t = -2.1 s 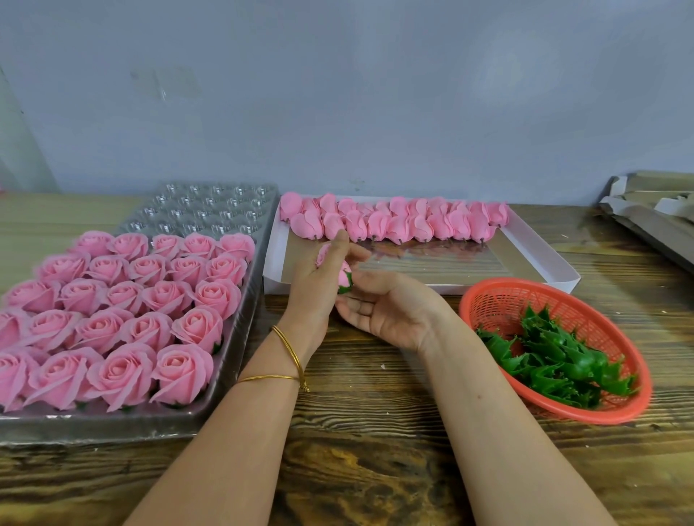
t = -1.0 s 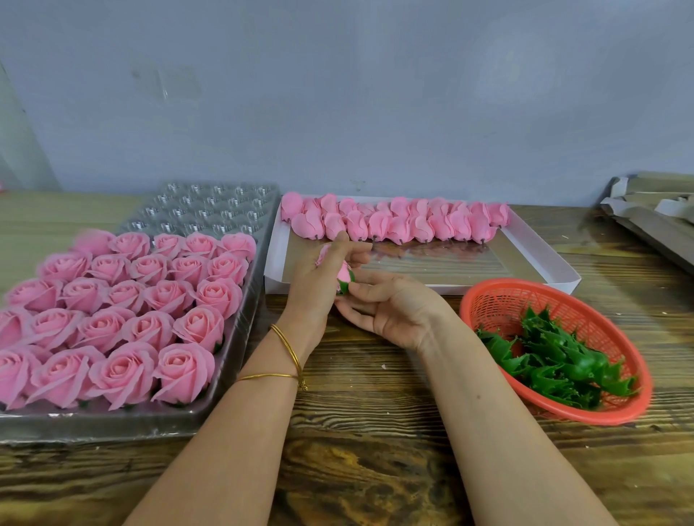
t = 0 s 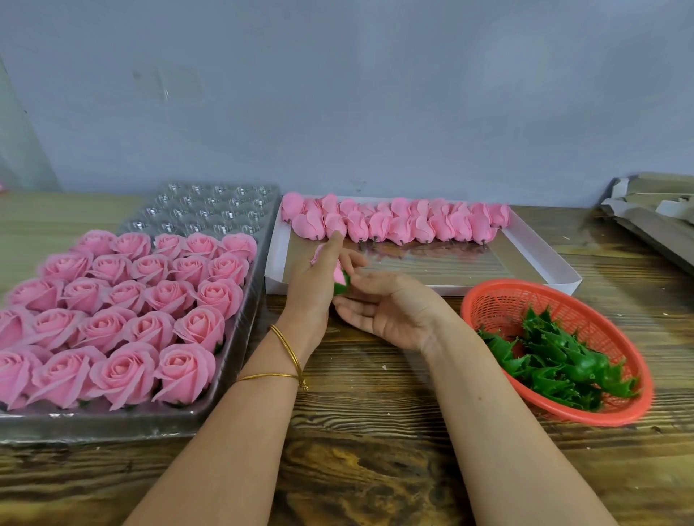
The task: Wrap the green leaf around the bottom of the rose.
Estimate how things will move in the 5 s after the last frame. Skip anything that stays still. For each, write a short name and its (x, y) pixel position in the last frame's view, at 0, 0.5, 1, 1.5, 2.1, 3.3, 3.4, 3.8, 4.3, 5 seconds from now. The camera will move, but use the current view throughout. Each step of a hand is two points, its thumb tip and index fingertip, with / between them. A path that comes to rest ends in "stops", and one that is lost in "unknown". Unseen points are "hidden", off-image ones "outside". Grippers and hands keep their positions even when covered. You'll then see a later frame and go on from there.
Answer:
pink artificial rose: (333, 268) (339, 272) (341, 270) (339, 273) (340, 259) (334, 260) (332, 259) (342, 264) (355, 278) (361, 281)
left hand: (339, 232)/(351, 272) (352, 232)/(378, 243) (348, 229)/(377, 241) (350, 231)/(377, 248) (367, 238)/(371, 244) (378, 262)/(374, 264) (373, 259)/(372, 263) (375, 255)/(370, 271) (383, 282)/(384, 275) (389, 294)/(391, 283)
right hand: (344, 283)/(338, 275) (346, 289)/(332, 278) (343, 290)/(337, 271) (337, 294)/(329, 274) (341, 283)/(336, 268) (339, 293)/(330, 263) (338, 292)/(330, 260) (367, 257)/(369, 254) (353, 250)/(343, 262) (354, 255)/(331, 257)

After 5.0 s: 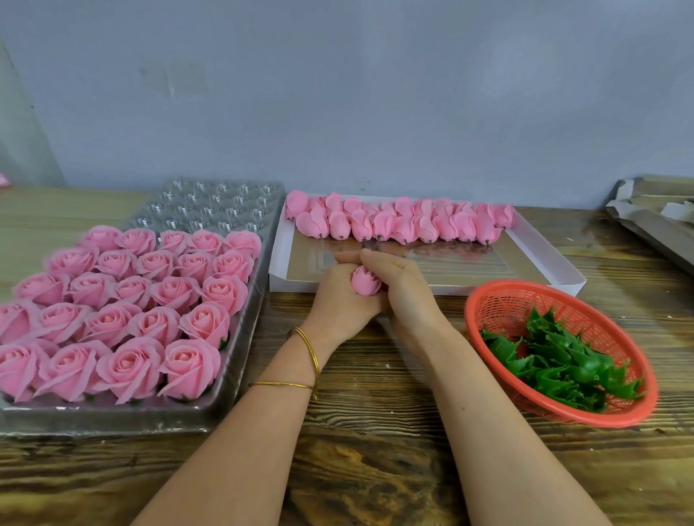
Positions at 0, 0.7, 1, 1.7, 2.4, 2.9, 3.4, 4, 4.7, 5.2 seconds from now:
left hand: (393, 293)/(395, 282) (394, 301)/(393, 275) (393, 298)/(395, 274) (379, 284)/(382, 271) (382, 295)/(388, 294) (376, 271)/(386, 280) (381, 278)/(384, 286) (393, 321)/(399, 298) (393, 321)/(399, 296) (393, 314)/(389, 297)
right hand: (358, 253)/(335, 255) (359, 250)/(343, 264) (364, 248)/(342, 262) (366, 260)/(347, 257) (362, 250)/(344, 271) (340, 266)/(335, 264) (338, 287)/(337, 262) (368, 251)/(352, 267) (346, 285)/(334, 266) (364, 241)/(338, 258)

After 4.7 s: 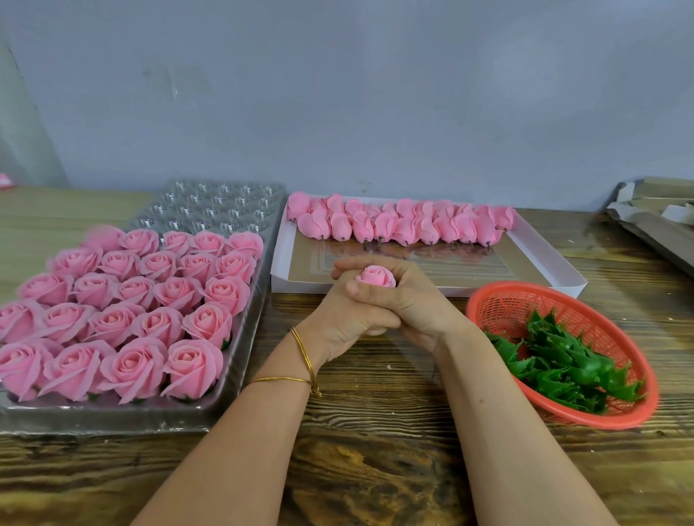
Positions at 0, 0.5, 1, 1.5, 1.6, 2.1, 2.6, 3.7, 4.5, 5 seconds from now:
pink artificial rose: (376, 278) (368, 278) (376, 288) (367, 281) (366, 281) (360, 287) (367, 274) (373, 293) (371, 283) (374, 288)
left hand: (395, 323)/(401, 297) (395, 316)/(390, 298) (393, 324)/(394, 306) (395, 306)/(396, 283) (393, 302)/(393, 284) (380, 294)/(389, 291) (371, 273)/(376, 287) (389, 330)/(398, 313) (388, 329)/(398, 315) (386, 329)/(391, 311)
right hand: (348, 287)/(336, 267) (366, 243)/(340, 259) (366, 258)/(349, 266) (381, 246)/(376, 262) (372, 249)/(374, 266) (355, 265)/(362, 273) (340, 263)/(341, 257) (355, 264)/(340, 277) (340, 281)/(324, 272) (385, 228)/(353, 261)

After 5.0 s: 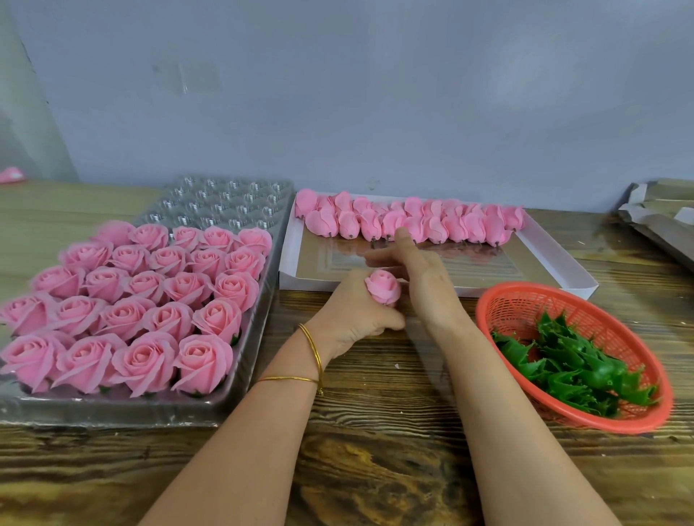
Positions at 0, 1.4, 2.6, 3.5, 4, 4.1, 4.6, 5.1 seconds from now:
pink artificial rose: (383, 286) (384, 280) (378, 278) (377, 285) (379, 283) (383, 286) (391, 294) (393, 298)
left hand: (394, 328)/(400, 310) (398, 298)/(404, 304) (400, 320)/(404, 297) (400, 291)/(404, 289) (401, 305)/(403, 286) (402, 313)/(400, 293) (403, 329)/(398, 318) (406, 334)/(404, 315)
right hand: (396, 226)/(362, 259) (342, 284)/(341, 268) (366, 271)/(348, 260) (381, 234)/(344, 263) (379, 242)/(350, 260) (375, 251)/(353, 258) (375, 254)/(370, 249) (365, 271)/(361, 255)

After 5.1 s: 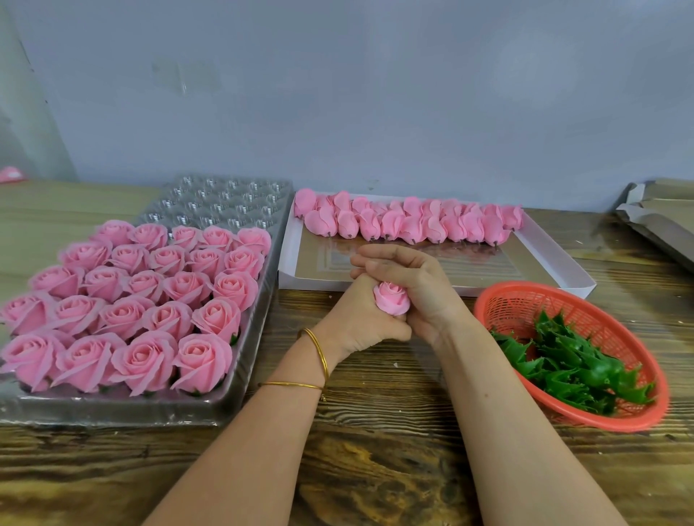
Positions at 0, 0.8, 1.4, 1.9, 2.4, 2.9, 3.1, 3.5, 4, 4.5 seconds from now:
pink artificial rose: (391, 297) (375, 278) (348, 256) (348, 255) (354, 264) (355, 257) (355, 261) (358, 270) stops
left hand: (405, 333)/(403, 314) (398, 318)/(389, 299) (394, 268)/(389, 255) (400, 256)/(382, 263) (396, 273)/(383, 257) (396, 261)/(364, 224) (383, 254)/(370, 227) (367, 257)/(372, 255) (363, 260)/(369, 256) (369, 260)/(371, 253)
right hand: (364, 270)/(360, 254) (378, 235)/(346, 260) (390, 269)/(361, 251) (356, 283)/(345, 269) (356, 298)/(339, 264) (364, 283)/(352, 252) (372, 281)/(355, 255) (364, 279)/(351, 263) (365, 275)/(370, 254) (368, 278)/(372, 260)

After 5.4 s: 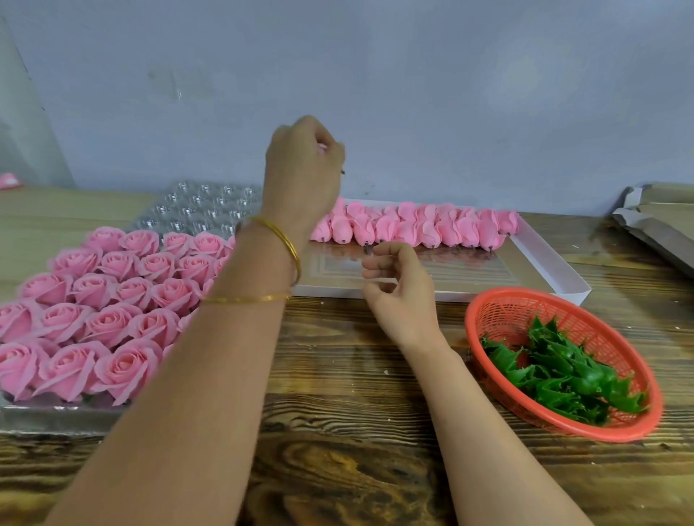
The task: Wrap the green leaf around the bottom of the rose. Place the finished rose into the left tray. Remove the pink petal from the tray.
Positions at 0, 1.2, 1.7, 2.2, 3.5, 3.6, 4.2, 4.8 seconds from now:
pink artificial rose: (323, 150) hidden hidden hidden (249, 229) stops
left hand: (328, 142)/(330, 146) (264, 238)/(249, 246) unknown
right hand: (373, 284)/(372, 254) (364, 285)/(354, 268) (364, 287)/(355, 272) (365, 289)/(354, 276) (391, 268)/(380, 258) (395, 264)/(387, 253) (493, 177)/(492, 166) (489, 228)/(505, 235)

